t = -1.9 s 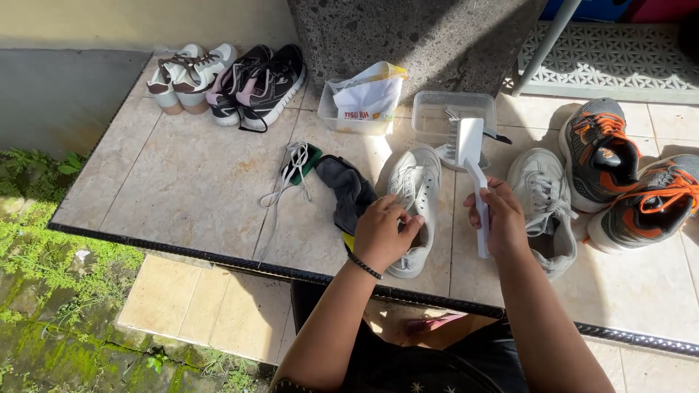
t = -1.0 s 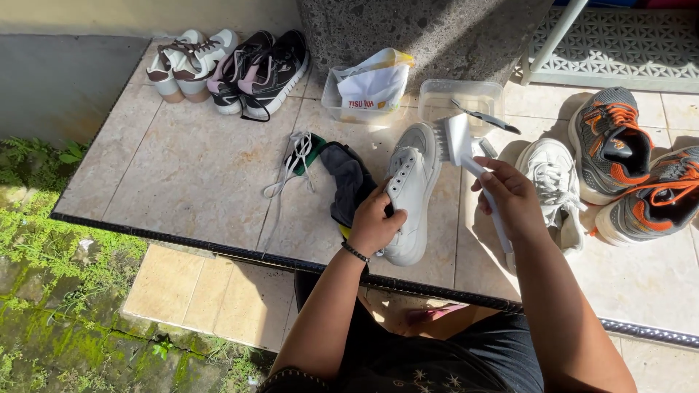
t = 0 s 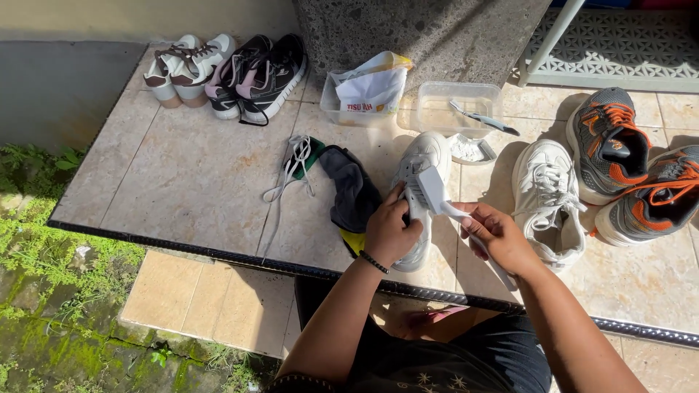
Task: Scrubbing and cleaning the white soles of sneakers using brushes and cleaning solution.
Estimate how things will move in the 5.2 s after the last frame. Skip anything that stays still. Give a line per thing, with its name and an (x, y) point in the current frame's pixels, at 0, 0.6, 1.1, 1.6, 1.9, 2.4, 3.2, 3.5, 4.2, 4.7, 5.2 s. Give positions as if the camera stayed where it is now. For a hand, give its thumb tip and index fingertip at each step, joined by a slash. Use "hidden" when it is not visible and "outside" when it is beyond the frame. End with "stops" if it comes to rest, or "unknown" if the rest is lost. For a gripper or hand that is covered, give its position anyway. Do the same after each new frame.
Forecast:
white long-handled scrub brush: (459, 216) (467, 228) (444, 206) (449, 180) (459, 236) (455, 216) (445, 161) (440, 157) (430, 169) (439, 148) (425, 181)
left hand: (416, 223)/(409, 219) (407, 214)/(405, 204) (403, 214)/(398, 190) (404, 214)/(397, 187) (408, 215)/(402, 188) (411, 217)/(404, 197) (433, 239)/(425, 232) (432, 239)/(424, 236) (440, 238)/(419, 214) (403, 255)/(413, 218) (408, 242)/(422, 224)
right hand: (466, 220)/(454, 209) (474, 228)/(462, 219) (451, 209)/(444, 197) (454, 178)/(447, 169) (470, 238)/(455, 228) (463, 217)/(452, 207) (444, 162)/(437, 149) (442, 157)/(435, 143) (433, 167)/(425, 157) (448, 150)/(435, 131) (436, 183)/(420, 166)

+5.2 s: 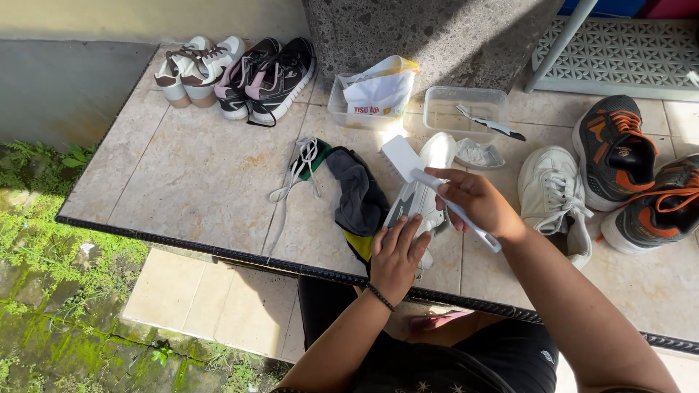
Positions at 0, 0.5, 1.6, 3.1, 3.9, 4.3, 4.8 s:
white sneaker without laces: (419, 203) (417, 202) (407, 195) (394, 193) (394, 192) (400, 190) (400, 195)
white long-handled scrub brush: (433, 187) (441, 207) (425, 219) (453, 239) (461, 222) (446, 248) (460, 215)
left hand: (415, 247)/(430, 229) (404, 245)/(418, 227) (391, 249)/(387, 212) (404, 222)/(385, 225) (381, 211)/(373, 218) (372, 211)/(369, 222) (369, 214)/(369, 221)
right hand: (445, 188)/(428, 172) (454, 209)/(436, 194) (434, 223)/(421, 204) (467, 241)/(452, 221) (475, 227)/(457, 205) (465, 252)/(441, 235) (470, 222)/(461, 201)

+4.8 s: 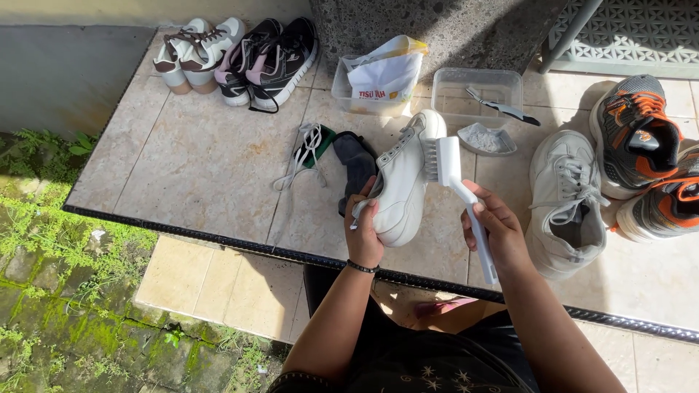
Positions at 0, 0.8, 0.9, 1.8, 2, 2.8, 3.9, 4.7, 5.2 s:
white sneaker without laces: (405, 179) (411, 184) (415, 180) (419, 182) stops
white long-handled scrub brush: (467, 200) (463, 201) (473, 169) (456, 168) (461, 211) (475, 190) (475, 210) (477, 187) (474, 198)
left hand: (373, 199)/(373, 206) (399, 225)/(393, 230) (407, 223)/(384, 193) (413, 189)/(403, 159) (413, 189)/(404, 161) (414, 187)/(403, 161) (423, 187)/(411, 160) stops
right hand: (478, 207)/(469, 185) (476, 204)/(464, 182) (481, 174)/(473, 152) (461, 170)/(454, 151) (470, 219)/(462, 199) (482, 196)/(476, 176) (484, 214)/(473, 195) (484, 196)/(479, 173) (480, 204)/(472, 183)

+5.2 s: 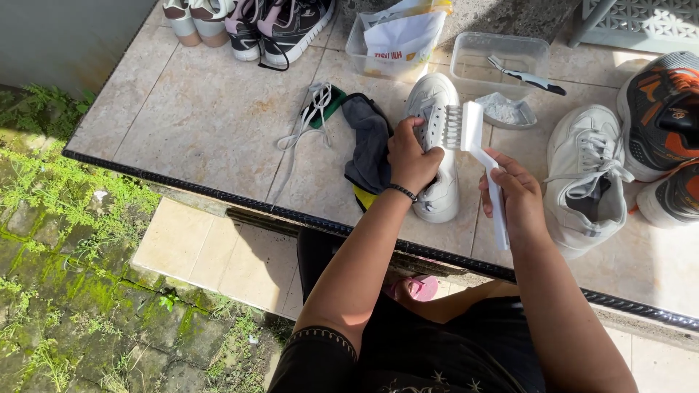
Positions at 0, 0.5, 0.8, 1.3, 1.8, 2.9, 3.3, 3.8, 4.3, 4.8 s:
white long-handled scrub brush: (489, 167) (481, 173) (479, 153) (507, 146) (464, 132) (415, 133) (397, 126) (385, 190) (393, 127) (384, 194)
left hand: (433, 153)/(421, 124) (432, 153)/(418, 124) (431, 152)/(417, 124) (457, 157)/(431, 123) (456, 159)/(427, 124) (429, 123)/(413, 114) (399, 115)/(401, 97) (392, 184)/(396, 172) (397, 119)/(401, 104) (386, 196)/(394, 181)
right hand: (496, 172)/(489, 151) (492, 179)/(483, 157) (484, 160)/(479, 140) (517, 149)/(511, 130) (476, 132)/(463, 115) (454, 153)/(450, 114) (460, 156)/(463, 115) (457, 146)/(463, 117) (456, 141)/(464, 116) (457, 139)/(465, 116)

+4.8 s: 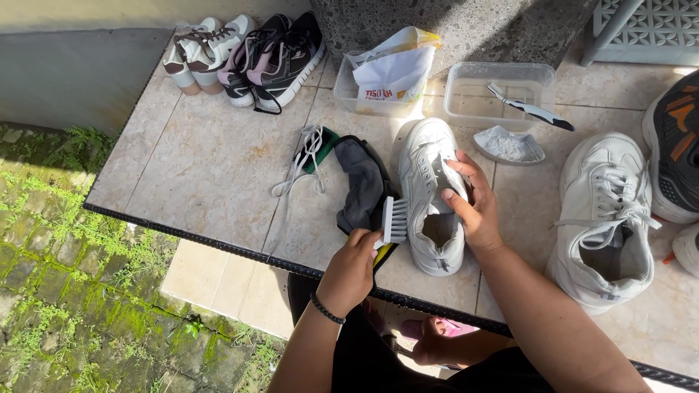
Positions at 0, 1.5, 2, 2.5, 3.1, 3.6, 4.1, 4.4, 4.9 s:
white long-handled scrub brush: (371, 249) (377, 211) (370, 187) (368, 174) (377, 158) (369, 210) (365, 207) (378, 245) (380, 219)
left hand: (373, 252)/(382, 234) (382, 209)/(387, 192) (370, 187)/(377, 167) (376, 175)/(384, 163) (385, 151)/(392, 141) (378, 201)/(386, 188) (366, 206)/(374, 186) (380, 247)/(391, 223) (384, 218)/(390, 199)

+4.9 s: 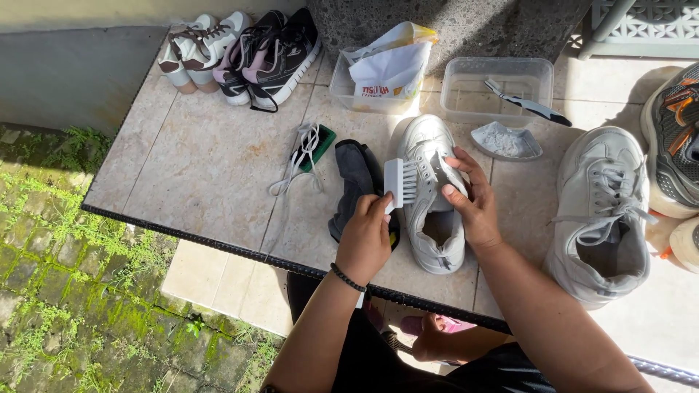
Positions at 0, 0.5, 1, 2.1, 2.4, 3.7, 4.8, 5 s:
white sneaker without laces: (433, 192) (433, 195) (435, 195) (426, 191) (426, 183) (406, 186) (400, 185) (403, 191)
white long-handled scrub brush: (380, 216) (373, 181) (381, 216) (493, 104) (488, 115) (435, 189) (424, 207) (454, 163)
left hand: (384, 216)/(390, 197) (374, 179)/(378, 160) (385, 215)/(394, 192) (441, 201)/(447, 172) (402, 184)/(422, 175) (375, 188)/(370, 187) (368, 185)/(362, 184) (376, 189)/(370, 186)
right hand: (443, 186)/(449, 162) (458, 181)/(448, 162) (459, 178)/(447, 162) (488, 164)/(485, 143) (496, 160)/(495, 143) (467, 203)/(451, 186) (461, 219)/(446, 202) (477, 187)/(464, 168)

